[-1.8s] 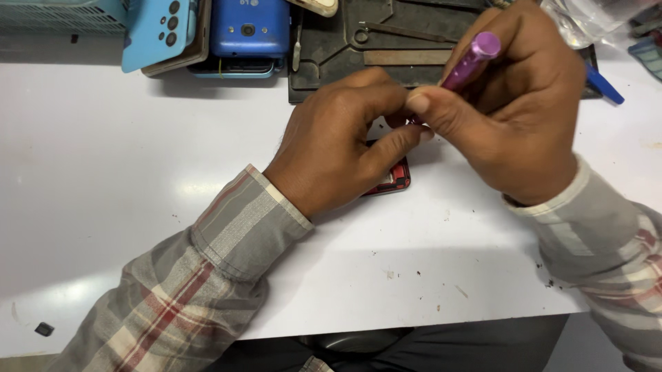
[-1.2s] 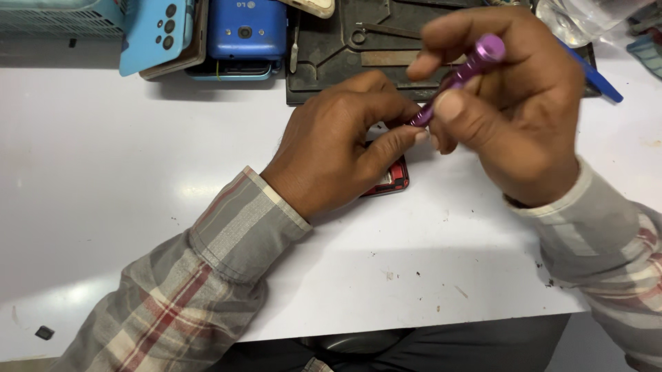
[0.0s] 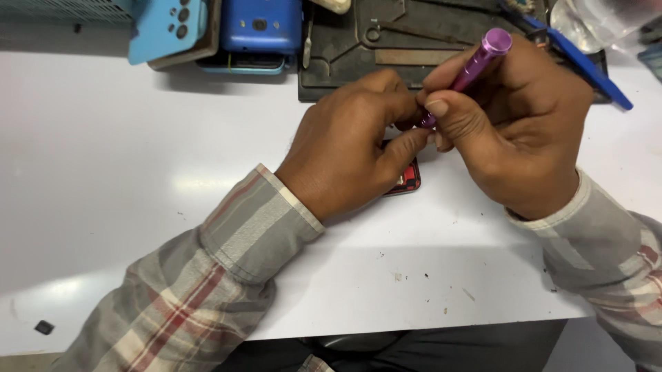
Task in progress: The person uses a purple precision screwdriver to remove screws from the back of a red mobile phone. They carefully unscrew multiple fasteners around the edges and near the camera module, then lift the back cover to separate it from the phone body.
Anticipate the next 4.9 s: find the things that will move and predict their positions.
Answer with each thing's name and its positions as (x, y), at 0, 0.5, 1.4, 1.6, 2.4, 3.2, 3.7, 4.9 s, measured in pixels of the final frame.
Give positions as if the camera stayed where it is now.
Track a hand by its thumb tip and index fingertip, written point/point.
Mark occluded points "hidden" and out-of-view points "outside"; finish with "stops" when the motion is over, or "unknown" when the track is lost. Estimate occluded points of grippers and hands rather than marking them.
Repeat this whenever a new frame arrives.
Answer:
purple precision screwdriver: (462, 81) (511, 52) (475, 78) (481, 75) (514, 97) (507, 70) stops
red mobile phone: (365, 172) (365, 172) (365, 172) (365, 172) (345, 158) stops
tiny dark screw: (391, 127) (391, 127) (393, 126) (398, 123) (419, 158) (434, 134) (434, 134) (443, 139)
left hand: (425, 141)/(418, 133) (335, 111)/(349, 103) (345, 129)/(354, 120) (363, 137)/(366, 119) (376, 184)/(362, 127) (372, 181)/(360, 125) stops
right hand: (437, 101)/(442, 89) (541, 51)/(519, 49) (460, 86)/(468, 77) (473, 82)/(480, 75) (505, 97)/(508, 93) (500, 67)/(509, 73) (505, 65)/(508, 74) (508, 73)/(515, 83)

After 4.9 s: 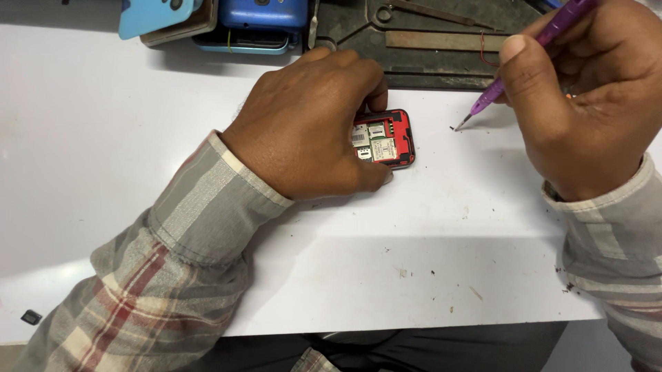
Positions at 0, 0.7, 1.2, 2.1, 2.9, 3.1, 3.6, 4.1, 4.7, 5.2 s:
purple precision screwdriver: (525, 58) (533, 58) (512, 81) (480, 126) (477, 114) (477, 113) (473, 118) (525, 67) (527, 95) (513, 101)
red mobile phone: (346, 145) (346, 144) (347, 144) (347, 141) (370, 134) (370, 133) (367, 134) (358, 135) (340, 139) (340, 138)
left hand: (373, 172)/(365, 111) (375, 173)/(366, 113) (374, 170)/(364, 112) (380, 168)/(365, 109) (401, 167)/(380, 103) (404, 167)/(383, 103) (402, 169)/(381, 103) (391, 170)/(378, 103) (376, 163)/(363, 112) (376, 163)/(361, 111)
right hand: (526, 56)/(533, 68) (542, 68)/(546, 68) (501, 91)/(493, 81) (454, 149)/(452, 133) (460, 136)/(455, 121) (463, 137)/(455, 119) (458, 141)/(453, 127) (531, 65)/(507, 75) (537, 104)/(514, 94) (498, 113)/(493, 94)

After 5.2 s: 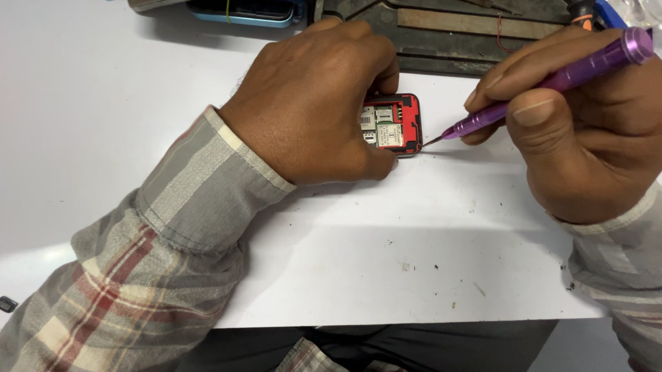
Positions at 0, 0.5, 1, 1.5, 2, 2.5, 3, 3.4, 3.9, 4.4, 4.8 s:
purple precision screwdriver: (538, 96) (537, 95) (530, 102) (509, 92) (520, 100) (518, 102) (512, 104) (506, 97) (501, 104) (509, 107) (518, 82)
left hand: (382, 155)/(369, 99) (380, 155)/(370, 101) (379, 156)/(368, 101) (451, 157)/(430, 131) (464, 157)/(449, 129) (461, 160)/(446, 130) (454, 160)/(447, 134) (461, 156)/(468, 123) (459, 162)/(451, 133) (457, 159)/(445, 134) (433, 147)/(439, 99)
right hand: (523, 108)/(514, 87) (518, 108)/(513, 84) (482, 118)/(510, 83) (437, 124)/(475, 83) (460, 119)/(517, 70) (459, 117)/(506, 83) (461, 116)/(509, 88) (486, 112)/(490, 86) (477, 120)/(480, 87) (473, 122)/(486, 98) (511, 94)/(496, 79)

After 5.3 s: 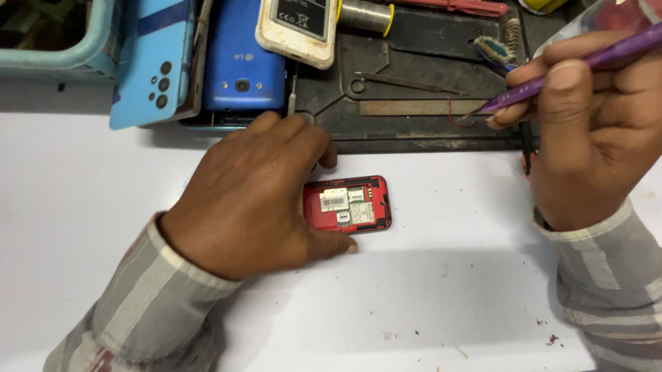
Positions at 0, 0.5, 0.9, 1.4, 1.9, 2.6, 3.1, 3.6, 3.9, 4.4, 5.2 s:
purple precision screwdriver: (564, 74) (553, 71) (536, 90) (469, 115) (472, 110) (474, 104) (449, 192) (431, 213) (424, 221) (420, 225) (489, 182)
red mobile phone: (333, 206) (341, 208) (350, 211) (352, 212) (352, 215) (351, 214) (360, 210) (381, 199) (381, 199) (378, 201) (371, 203)
left hand: (343, 246)/(320, 169) (351, 248)/(332, 186) (349, 242)/(337, 188) (355, 249)/(340, 186) (347, 246)/(335, 183) (328, 262)/(329, 184) (332, 247)/(329, 187) (345, 230)/(340, 176) (348, 232)/(343, 173) (347, 233)/(342, 177) (353, 236)/(341, 176)
right hand: (573, 87)/(555, 88) (532, 69)/(543, 78) (496, 91)/(500, 86) (451, 130)/(449, 113) (453, 123)/(450, 112) (469, 117)/(475, 123) (440, 206)/(435, 194) (423, 226)/(410, 204) (416, 230)/(404, 210) (418, 230)/(396, 212) (479, 185)/(459, 154)

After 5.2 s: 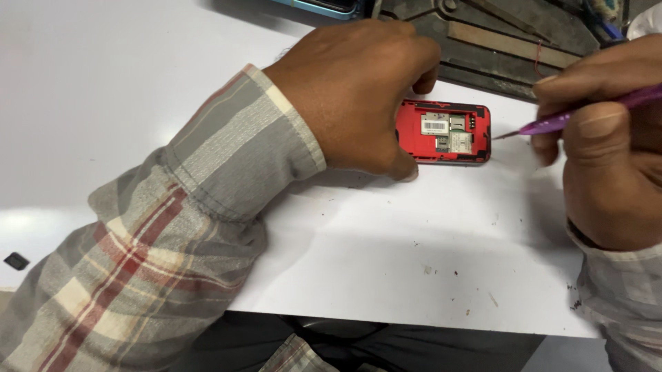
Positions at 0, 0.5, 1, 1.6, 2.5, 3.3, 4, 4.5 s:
purple precision screwdriver: (590, 114) (576, 126) (568, 127) (556, 106) (562, 111) (557, 115) (548, 122) (515, 127)
left hand: (400, 164)/(406, 96) (392, 166)/(394, 102) (392, 167)/(395, 102) (472, 165)/(456, 114) (487, 162)/(480, 143) (491, 163)/(489, 139) (479, 165)/(478, 139) (460, 169)/(462, 134)
right hand: (586, 110)/(555, 86) (521, 142)/(542, 104) (506, 147)/(527, 111) (456, 130)/(504, 115) (515, 135)/(542, 85) (519, 121)/(552, 84) (515, 132)/(548, 93) (481, 135)/(511, 106)

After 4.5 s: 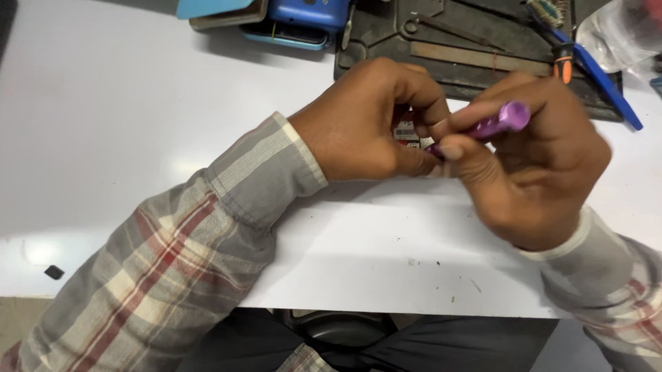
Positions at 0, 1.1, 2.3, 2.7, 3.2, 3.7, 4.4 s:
purple precision screwdriver: (476, 132) (643, 61) (525, 74) (514, 81) (536, 65) (524, 67) (551, 52)
red mobile phone: (403, 134) (382, 158) (387, 155) stops
left hand: (440, 172)/(439, 142) (355, 147)/(371, 126) (354, 146)/(377, 130) (357, 147)/(381, 128) (358, 144)/(381, 125) stops
right hand: (448, 141)/(470, 115) (650, 50)/(621, 69) (508, 72)/(499, 74) (498, 82)/(491, 79) (519, 65)/(515, 64) (511, 73)/(504, 65) (538, 51)/(525, 46)

